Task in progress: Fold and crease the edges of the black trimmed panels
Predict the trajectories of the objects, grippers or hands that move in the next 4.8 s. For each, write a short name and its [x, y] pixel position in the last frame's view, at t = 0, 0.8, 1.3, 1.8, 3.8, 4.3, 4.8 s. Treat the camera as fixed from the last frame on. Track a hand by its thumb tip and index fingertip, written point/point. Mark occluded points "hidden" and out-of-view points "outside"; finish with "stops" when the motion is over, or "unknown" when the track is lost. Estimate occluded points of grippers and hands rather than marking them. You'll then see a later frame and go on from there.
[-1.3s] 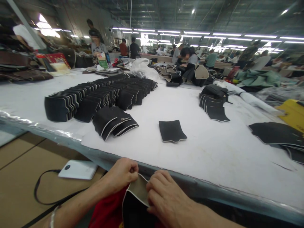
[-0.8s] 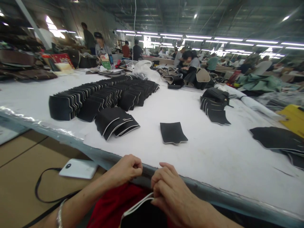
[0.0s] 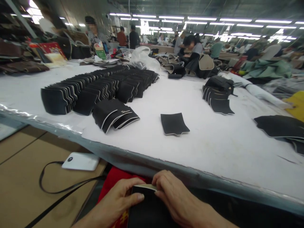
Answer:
black panel with white trim: [146, 208] [149, 214] [151, 213] [153, 217] [103, 114] stops
black panel with white trim: [174, 124] [174, 124] [174, 124] [174, 124] [166, 136] [149, 181] [145, 195]
left hand: [147, 197]/[150, 195] [151, 198]/[150, 209] [154, 195]/[148, 207] [159, 198]/[151, 211] [125, 131]/[124, 129] [147, 166]/[143, 173] [143, 181]/[143, 184]
right hand: [158, 190]/[156, 194] [157, 192]/[159, 197] [161, 200]/[158, 197] [158, 199]/[162, 206] [173, 145]/[163, 137] unknown

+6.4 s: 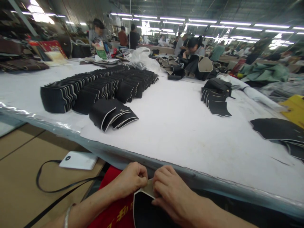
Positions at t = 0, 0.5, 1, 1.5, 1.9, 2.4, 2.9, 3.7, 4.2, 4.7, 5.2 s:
black panel with white trim: [150, 209] [152, 209] [152, 211] [154, 214] [155, 213] [157, 212] [158, 209] [136, 169] [57, 86] [105, 111] [111, 110]
left hand: [144, 184]/[144, 186] [151, 180]/[149, 186] [146, 197]/[143, 204] [148, 196]/[150, 204] [155, 194]/[153, 200] [154, 195]/[156, 200] [161, 192]/[159, 202] [128, 154]/[124, 158] [59, 95]/[57, 86] [97, 109]/[96, 108] [106, 109]/[100, 106]
right hand: [152, 204]/[157, 202] [157, 197]/[163, 200] [157, 191]/[154, 190] [156, 191]/[158, 194] [156, 191]/[159, 192] [160, 194]/[160, 194] [160, 194]/[165, 193] [154, 147]/[157, 155] [127, 115]/[133, 116] [125, 108]/[128, 111] [124, 112]/[127, 104]

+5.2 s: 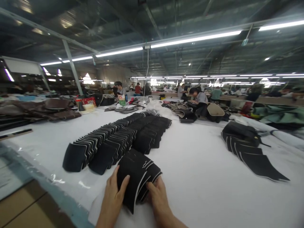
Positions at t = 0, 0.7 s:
black panel with white trim: [130, 175] [138, 154]
small stack of black trimmed panels: [139, 177] [143, 151]
left hand: [125, 174]/[118, 165] [134, 151]/[125, 155]
right hand: [147, 181]/[149, 167] [148, 137]/[149, 139]

